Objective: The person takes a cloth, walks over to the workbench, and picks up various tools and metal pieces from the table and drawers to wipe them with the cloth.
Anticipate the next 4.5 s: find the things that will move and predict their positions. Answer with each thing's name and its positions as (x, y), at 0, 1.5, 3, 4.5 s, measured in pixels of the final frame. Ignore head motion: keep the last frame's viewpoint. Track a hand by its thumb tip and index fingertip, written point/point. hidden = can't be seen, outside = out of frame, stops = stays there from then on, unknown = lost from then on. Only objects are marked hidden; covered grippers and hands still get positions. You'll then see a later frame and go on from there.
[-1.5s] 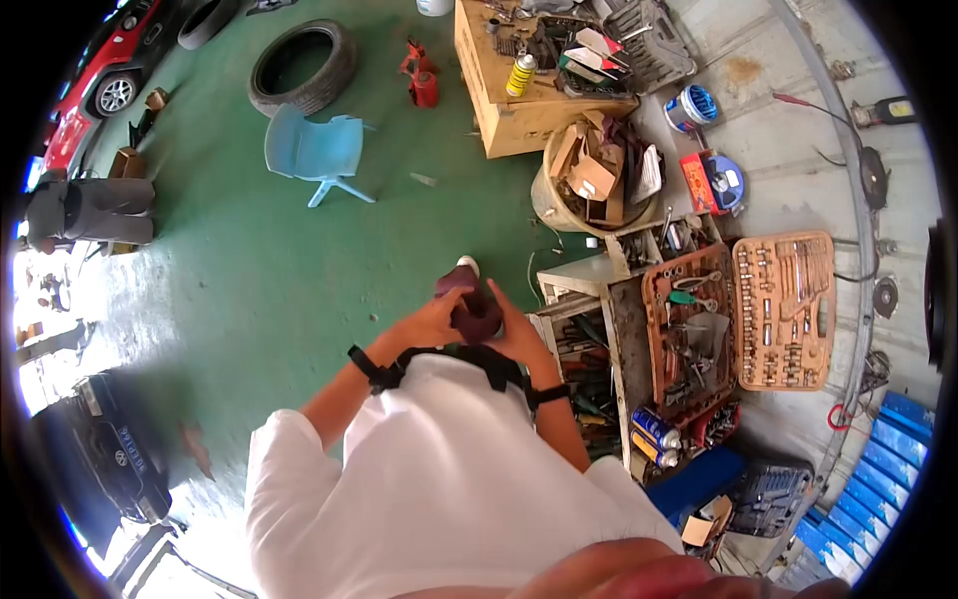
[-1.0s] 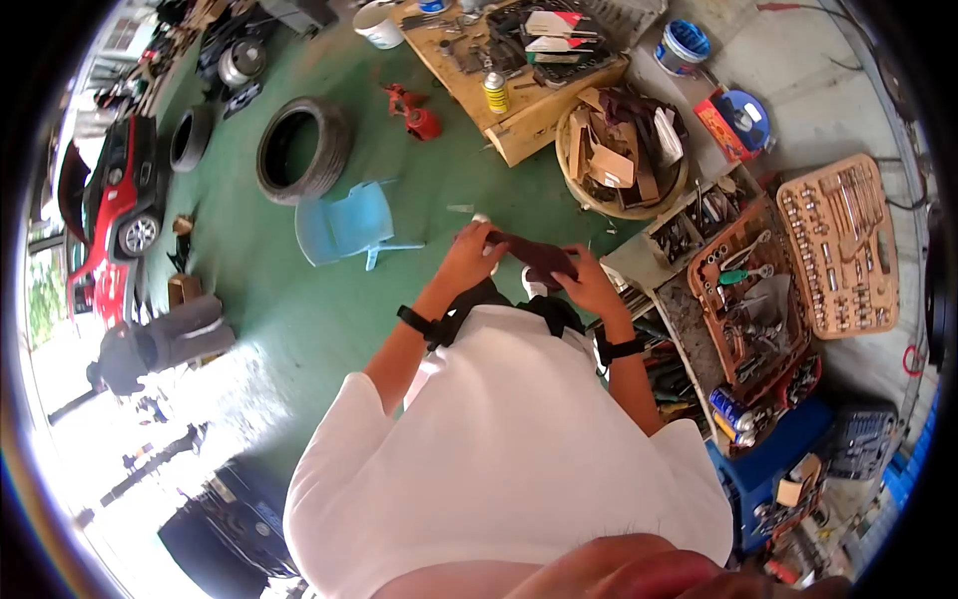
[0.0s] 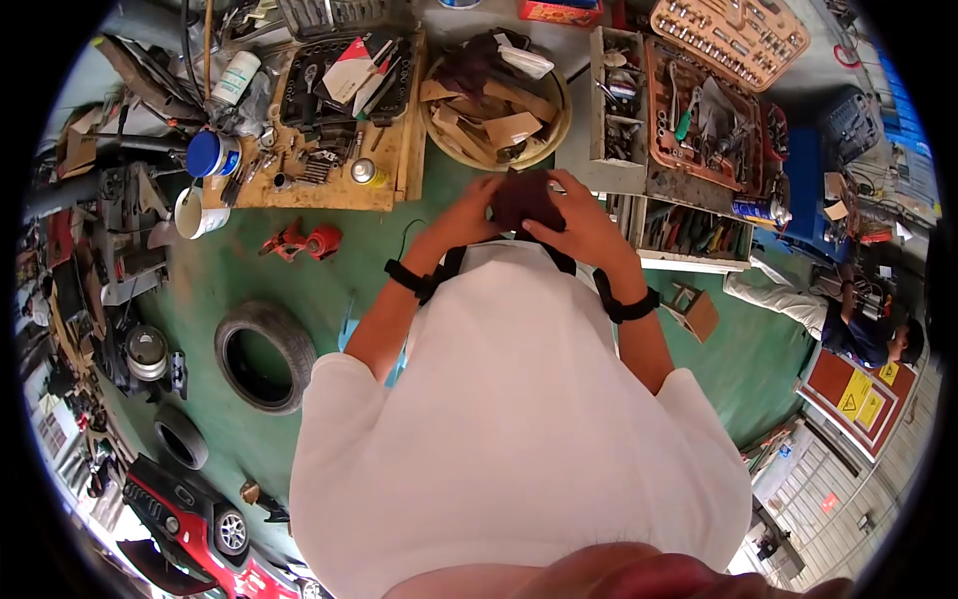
dark maroon cloth: (525, 202) (678, 207) (669, 166) (701, 350)
silver wrench: hidden hidden (658, 151) (754, 300)
left hand: (508, 224)/(513, 181) (609, 93)/(604, 89) (661, 159)/(658, 153) (752, 314)/(738, 315)
right hand: (534, 221)/(536, 193) (684, 218)/(688, 206) (658, 183)/(678, 158) (691, 355)/(701, 347)

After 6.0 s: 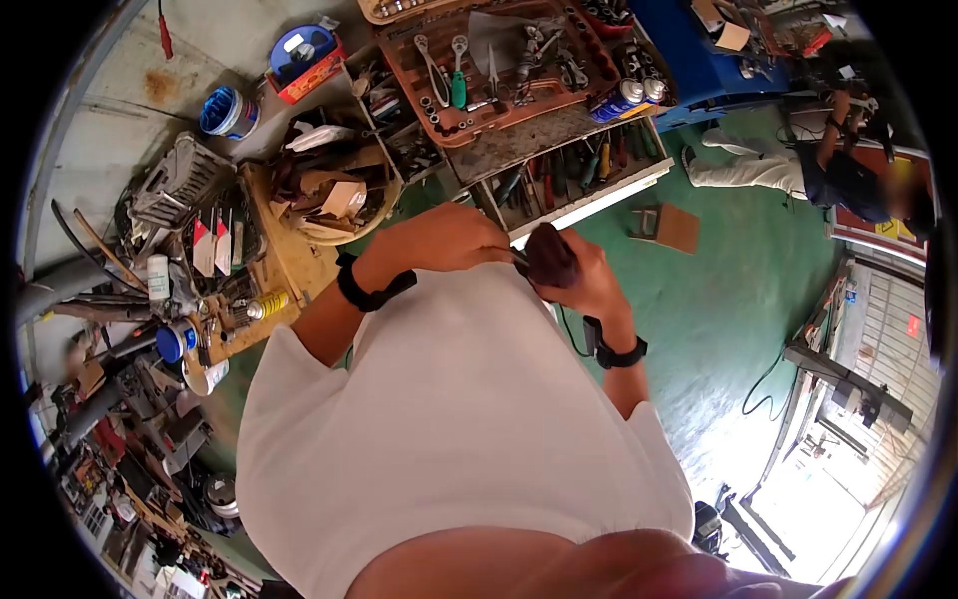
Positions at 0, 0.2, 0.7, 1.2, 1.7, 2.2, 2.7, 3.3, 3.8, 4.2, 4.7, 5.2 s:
dark maroon cloth: (549, 256) (596, 298) (583, 255) (628, 284) (564, 257) (557, 263) (561, 236) (544, 201) (527, 206) (624, 228) (567, 262) (560, 243)
silver wrench: (513, 255) (510, 247) (547, 240) (537, 211) (521, 263) (551, 239) (531, 203) (533, 230) (520, 235) (427, 163) hidden hidden
left hand: (504, 261)/(495, 257) (483, 246)/(472, 242) (548, 252)/(525, 243) (525, 208)/(509, 216) (528, 283)/(532, 269) (528, 236)/(529, 223) (536, 189)/(534, 209) (529, 240)/(512, 247) (523, 243)/(503, 246) (423, 157)/(428, 161) (394, 122)/(395, 120) (379, 123)/(373, 108)
right hand: (541, 288)/(551, 243) (580, 319)/(595, 278) (582, 283)/(602, 245) (609, 303)/(633, 278) (559, 287)/(580, 255) (555, 247)/(577, 235) (556, 255)/(577, 235) (554, 231)/(573, 193) (546, 239)/(557, 208) (642, 228)/(658, 215) (590, 259)/(602, 247) (577, 240)/(589, 230)

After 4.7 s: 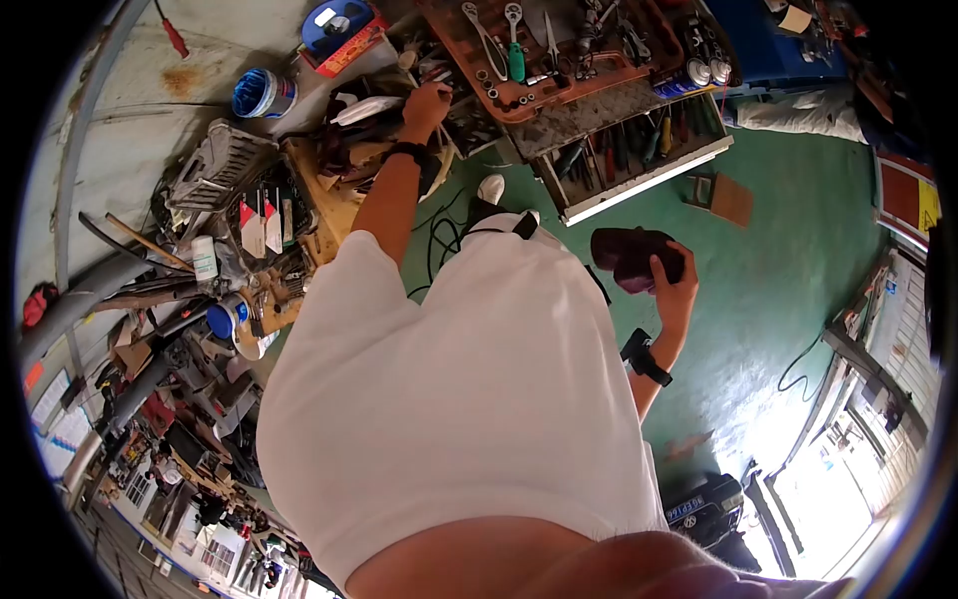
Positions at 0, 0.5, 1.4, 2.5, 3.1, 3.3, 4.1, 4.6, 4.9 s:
dark maroon cloth: (633, 256) (626, 235) (607, 214) (666, 210) (706, 244) (711, 245) (711, 243) (681, 190) (696, 206)
slim metal wrench: hidden hidden hidden (651, 191) (691, 229) (695, 226) (685, 223) (657, 168) (683, 179)
left hand: (447, 95)/(448, 92) (431, 95)/(422, 80) (427, 91)/(420, 96) (655, 198)/(645, 188) (690, 229)/(685, 218) (691, 225)/(686, 216) (686, 226)/(680, 214) (668, 177)/(661, 167) (687, 190)/(689, 183)
right hand: (656, 255)/(668, 244) (644, 234)/(656, 223) (621, 218)/(633, 206) (641, 223)/(670, 179) (693, 254)/(701, 211) (696, 253)/(708, 215) (695, 260)/(699, 213) (671, 204)/(677, 150) (680, 214)/(689, 171)

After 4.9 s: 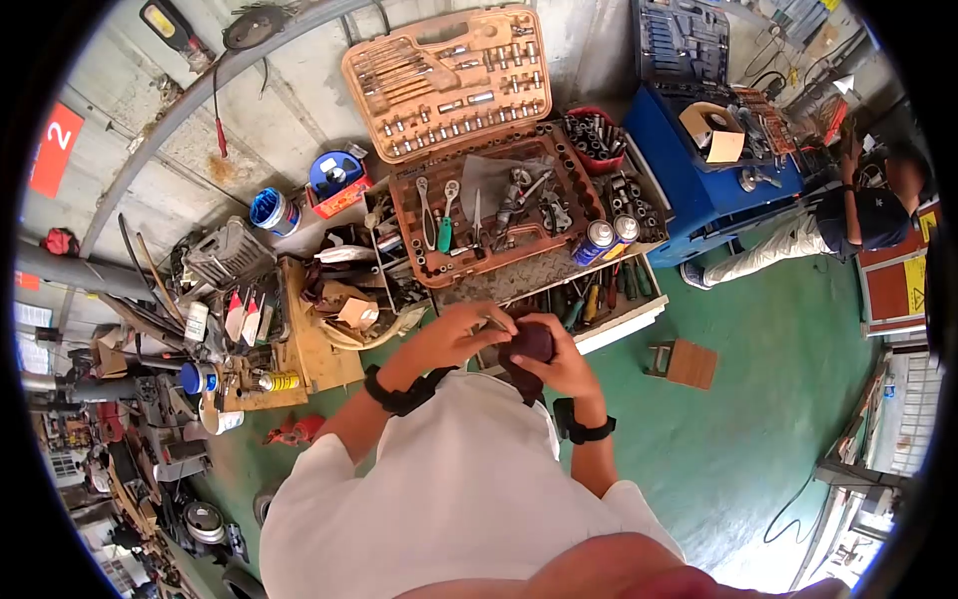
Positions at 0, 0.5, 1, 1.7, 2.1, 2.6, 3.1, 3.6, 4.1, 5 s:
dark maroon cloth: (528, 352) (525, 352) (541, 331) (527, 345) (513, 338) (511, 334) (512, 283) (479, 322) (480, 340) (583, 338)
slim metal wrench: (498, 325) (499, 312) (486, 306) (481, 328) (459, 298) (463, 281) (485, 287) (455, 326) (462, 331) (369, 282)
left hand: (503, 334)/(507, 328) (501, 326)/(504, 322) (485, 313)/(488, 314) (469, 335)/(470, 325) (455, 292)/(458, 282) (454, 277)/(465, 269) (487, 299)/(487, 294) (449, 337)/(452, 334) (454, 339)/(457, 335) (357, 291)/(363, 291)
right hand: (512, 360)/(521, 320) (515, 359)/(523, 324) (533, 348)/(546, 310) (525, 344)/(535, 319) (513, 340)/(521, 314) (518, 328)/(527, 304) (507, 294)/(527, 261) (478, 317)/(485, 292) (476, 347)/(473, 317) (587, 331)/(596, 320)

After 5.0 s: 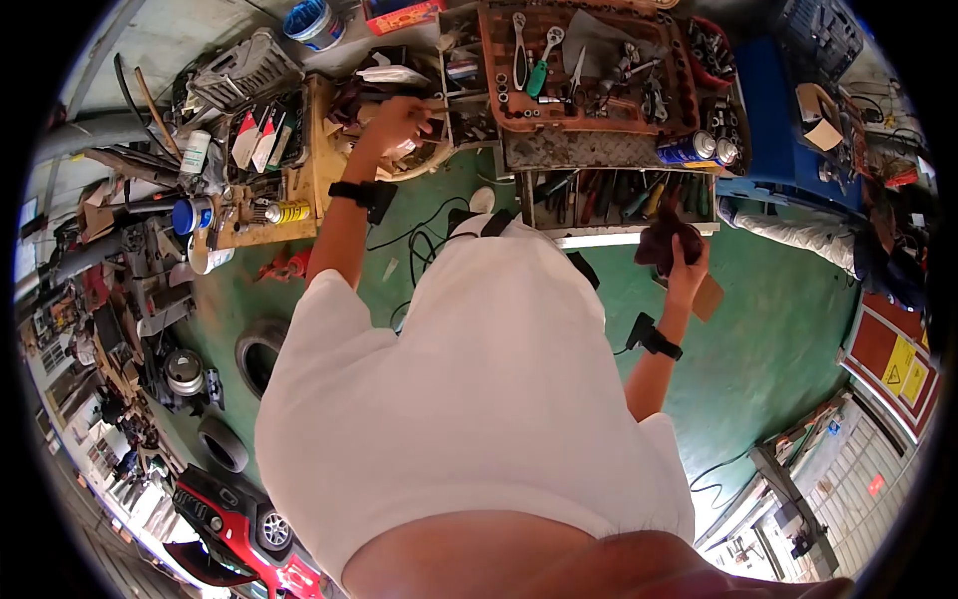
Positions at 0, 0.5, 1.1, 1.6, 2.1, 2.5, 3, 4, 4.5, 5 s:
dark maroon cloth: (668, 241) (609, 276) (590, 296) (581, 240) (578, 190) (568, 211) (567, 215) (639, 242) (661, 301) (595, 251)
long screwdriver with green and black handle: hidden hidden hidden hidden hidden hidden hidden (669, 261) (659, 305) (624, 265)
left hand: (425, 115)/(431, 117) (449, 91)/(449, 98) (447, 98)/(446, 86) (504, 158)/(508, 134) (560, 212)/(567, 180) (568, 242)/(565, 216) (559, 246)/(557, 221) (619, 247)/(638, 233) (650, 290)/(670, 289) (581, 253)/(602, 242)
right hand: (675, 236)/(685, 228) (617, 270)/(629, 264) (624, 279)/(625, 280) (591, 226)/(604, 226) (594, 197)/(604, 174) (631, 208)/(636, 190) (628, 204)/(633, 198) (651, 287)/(649, 286) (664, 345)/(666, 339) (662, 303)/(662, 290)

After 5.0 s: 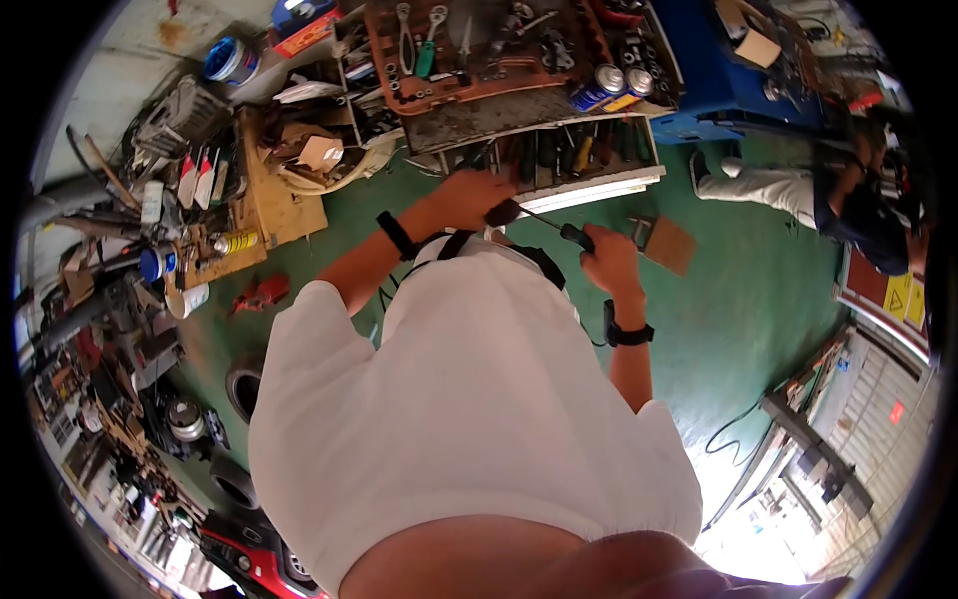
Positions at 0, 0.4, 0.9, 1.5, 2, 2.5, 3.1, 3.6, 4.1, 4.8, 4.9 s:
dark maroon cloth: (501, 211) (376, 194) (433, 184) (439, 196) (515, 179) (509, 199) (501, 226) (511, 211) (565, 249) (523, 201) (526, 198)
long screwdriver with green and black handle: (539, 220) (555, 201) (478, 194) (481, 203) (455, 202) (428, 201) (425, 201) (443, 202) (468, 198) (411, 214) (413, 219)
left hand: (487, 216)/(506, 200) (376, 201)/(373, 183) (418, 193)/(425, 158) (422, 169)/(413, 174) (501, 161)/(484, 168) (488, 217)/(500, 153) (477, 225)/(460, 216) (496, 214)/(472, 204) (485, 206)/(446, 199) (492, 206)/(490, 193) (492, 213)/(489, 202)
right hand: (591, 252)/(588, 238) (627, 228)/(622, 215) (521, 210)/(527, 195) (536, 212)/(542, 192) (519, 221)/(542, 147) (528, 226)/(539, 184) (490, 252)/(510, 219) (507, 236)/(512, 201) (559, 259)/(565, 227) (532, 225)/(505, 199) (537, 228)/(506, 201)

